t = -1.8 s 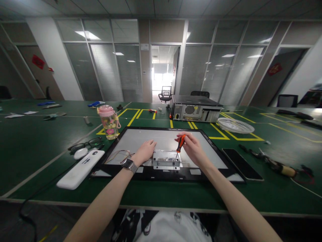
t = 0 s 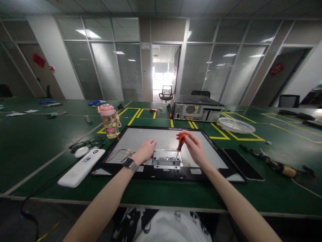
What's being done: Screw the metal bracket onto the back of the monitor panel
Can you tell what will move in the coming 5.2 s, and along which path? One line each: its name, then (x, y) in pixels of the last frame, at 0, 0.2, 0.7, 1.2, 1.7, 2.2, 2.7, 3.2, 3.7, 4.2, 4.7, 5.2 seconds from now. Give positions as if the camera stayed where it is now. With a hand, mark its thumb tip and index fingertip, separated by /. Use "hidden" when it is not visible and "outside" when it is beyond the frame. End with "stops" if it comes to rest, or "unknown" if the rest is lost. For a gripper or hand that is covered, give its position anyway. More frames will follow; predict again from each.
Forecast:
right hand: (184, 137)/(180, 134) (184, 138)/(178, 135) (187, 134)/(180, 132) (181, 139)/(174, 133) (174, 135)/(170, 130) (180, 133)/(175, 131) (179, 134)/(175, 131) (180, 133)/(176, 131) (178, 136)/(175, 133) (180, 136)/(174, 133) (180, 136)/(175, 132) (177, 137)/(174, 134)

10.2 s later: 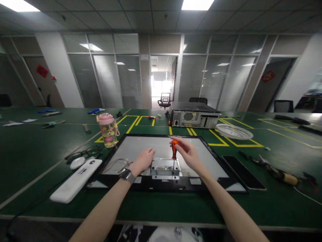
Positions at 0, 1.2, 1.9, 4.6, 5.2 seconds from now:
orange and black screwdriver: (174, 156) (174, 156) (167, 155) (161, 156) (160, 157)
right hand: (175, 145)/(171, 139) (173, 149)/(171, 140) (170, 147)/(172, 140) (166, 145)/(161, 141) (164, 147)/(160, 143)

